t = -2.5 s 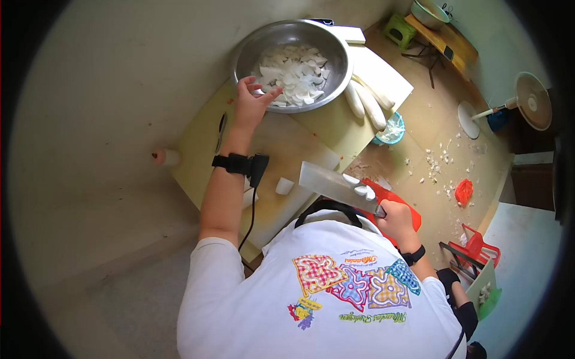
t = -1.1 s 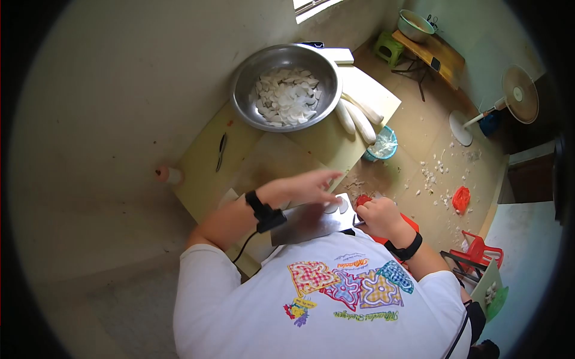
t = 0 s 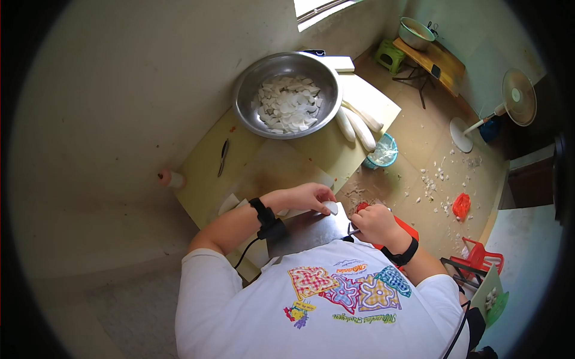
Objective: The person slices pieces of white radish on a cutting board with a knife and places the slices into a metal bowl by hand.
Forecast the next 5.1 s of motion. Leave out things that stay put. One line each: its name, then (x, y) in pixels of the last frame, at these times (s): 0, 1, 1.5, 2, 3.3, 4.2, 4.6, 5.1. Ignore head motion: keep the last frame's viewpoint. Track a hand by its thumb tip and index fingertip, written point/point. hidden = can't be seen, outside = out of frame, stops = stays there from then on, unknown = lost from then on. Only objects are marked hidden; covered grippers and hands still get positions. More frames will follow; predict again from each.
steel cleaver: (311, 229) (316, 217) (309, 195) (289, 197) (282, 194) (270, 188) (275, 192) (279, 191)
left hand: (328, 214)/(335, 203) (263, 180)/(256, 190) (287, 211)/(276, 201) (280, 208)/(277, 201) (283, 208)/(281, 199) (285, 208)/(282, 198) (284, 208)/(282, 199) (280, 205)/(279, 202)
right hand: (357, 232)/(361, 224) (359, 226)/(363, 220) (338, 215)/(347, 215) (316, 207)/(328, 213) (306, 199)/(320, 208) (292, 194)/(309, 202) (299, 207)/(308, 208) (309, 207)/(313, 206)

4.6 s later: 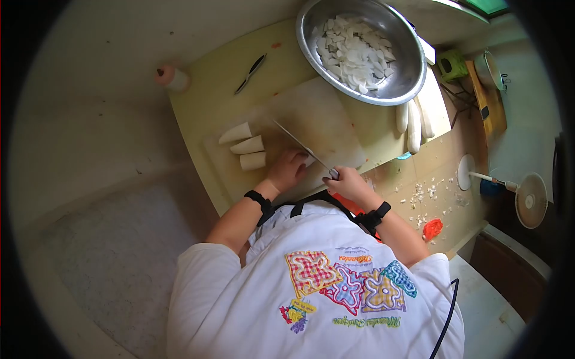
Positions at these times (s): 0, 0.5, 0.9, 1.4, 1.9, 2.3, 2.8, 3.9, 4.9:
steel cleaver: (304, 147) (310, 150) (306, 153) (313, 156) (313, 159) (306, 153) (305, 151) (329, 206) (323, 213)
white radish chunk: (307, 160) (307, 158) (308, 160) (308, 160) (307, 159) (308, 160) hidden (324, 180) (324, 180)
thin radish slice: hidden hidden (315, 160) (321, 164) (326, 168) (320, 163) (326, 152) (346, 191) hidden
thin radish slice: hidden hidden hidden hidden hidden (308, 153) (314, 145) (348, 167) hidden
left hand: (304, 168)/(307, 157) (304, 165)/(303, 161) (305, 162)/(304, 160) (304, 162)/(305, 160) (304, 162)/(305, 160) (305, 162)/(306, 161) (321, 184)/(322, 179) (340, 167)/(341, 164) (389, 87)/(378, 74)
right hand: (325, 179)/(332, 182) (338, 186)/(340, 185) (339, 189)/(339, 187) (347, 195)/(344, 188) (349, 198)/(352, 198) (339, 185)/(338, 185) (344, 180)/(349, 177) (371, 224)/(378, 222) (368, 233)/(374, 229)

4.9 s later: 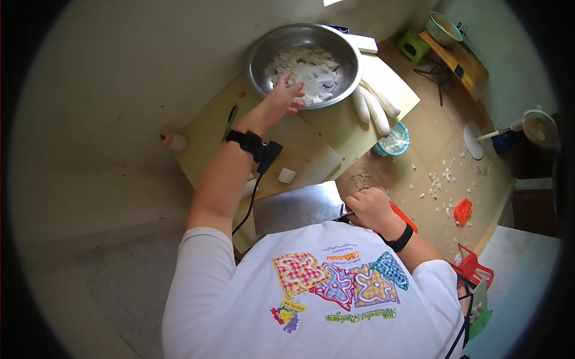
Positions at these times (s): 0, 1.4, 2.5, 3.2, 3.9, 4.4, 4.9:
steel cleaver: (300, 206) (286, 169) (277, 165) (292, 149) (340, 159) (319, 163) (289, 174)
thin radish slice: hidden hidden (284, 164) (287, 163) (298, 156) hidden hidden
left hand: (303, 84)/(300, 80) (283, 183)/(283, 174) (283, 176)/(284, 170) (282, 172)/(281, 168) (298, 155)/(294, 153) (279, 161)/(276, 158) (284, 179)/(282, 174)
right hand: (352, 215)/(354, 207) (315, 181)/(322, 186) (301, 175)/(317, 185) (314, 172)/(328, 177) (355, 199)/(368, 207) (345, 197)/(357, 206) (320, 189)/(333, 197)

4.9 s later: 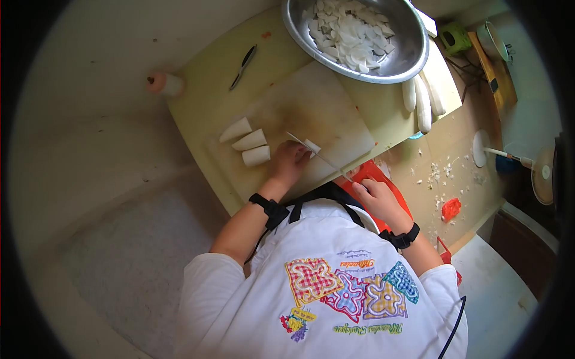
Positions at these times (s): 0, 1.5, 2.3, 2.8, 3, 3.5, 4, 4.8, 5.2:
steel cleaver: (318, 154) (306, 140) (323, 167) (330, 183) (331, 187) (341, 192) (340, 148) (316, 151) (316, 150)
thin radish slice: hidden (312, 140) (325, 150) (337, 163) (336, 151) hidden hidden hidden hidden
left hand: (307, 155)/(305, 148) (308, 150)/(308, 147) (318, 154)/(317, 149) (335, 173)/(334, 160) (337, 160)/(334, 152) (331, 72)/(321, 61) (299, 164)/(296, 155) (306, 156)/(306, 152) (306, 156)/(306, 152)
right hand: (354, 186)/(362, 194) (339, 164)/(350, 175) (364, 188)/(373, 180) (377, 204)/(385, 197) (377, 208)/(386, 203) (380, 216)/(389, 214) (371, 196)/(377, 199) (354, 190)/(359, 187) (356, 186)/(361, 186)

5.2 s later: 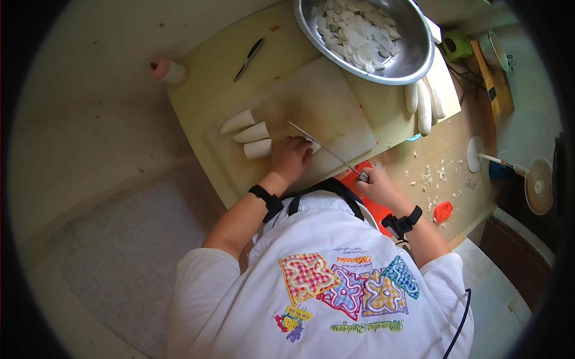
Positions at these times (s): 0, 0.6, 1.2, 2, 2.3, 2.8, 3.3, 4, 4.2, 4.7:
steel cleaver: (320, 145) (310, 139) (314, 138) (345, 172) (343, 175) (340, 178) (350, 167) (323, 149) (321, 149) (318, 150)
thin radish slice: hidden (315, 140) (324, 134) (351, 153) (350, 154) (376, 122) hidden hidden hidden hidden
left hand: (309, 151)/(310, 147) (308, 150)/(309, 146) (320, 168)/(321, 162) (341, 157)/(335, 155) (340, 159)/(334, 156) (370, 118)/(366, 120) (293, 92)/(292, 84) (307, 158)/(311, 151) stops
right hand: (359, 183)/(363, 183) (344, 172)/(347, 175) (352, 169)/(357, 166) (378, 196)/(391, 189) (378, 198)/(389, 191) (379, 201)/(387, 197) (381, 200)/(386, 198) (357, 186)/(361, 184) stops

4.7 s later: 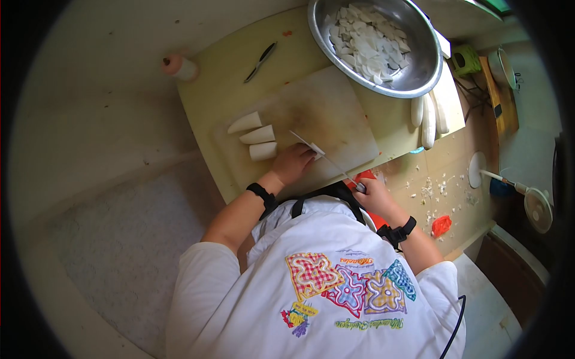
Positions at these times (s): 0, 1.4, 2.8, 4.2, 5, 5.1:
steel cleaver: (322, 156) (314, 150) (353, 190) (319, 157) (311, 150) (307, 147)
white radish chunk: (315, 153) hidden (338, 168) (314, 158) (314, 149) (313, 147)
left hand: (312, 161)/(316, 153) (309, 174)/(312, 167) (389, 70)/(390, 77) (310, 163)/(313, 154) (310, 159)/(312, 153) (310, 159)/(312, 152)
right hand: (354, 191)/(359, 190) (352, 179)/(354, 178) (385, 218)/(394, 217) (353, 191)/(354, 189) (347, 184)/(349, 184) (343, 180)/(345, 181)

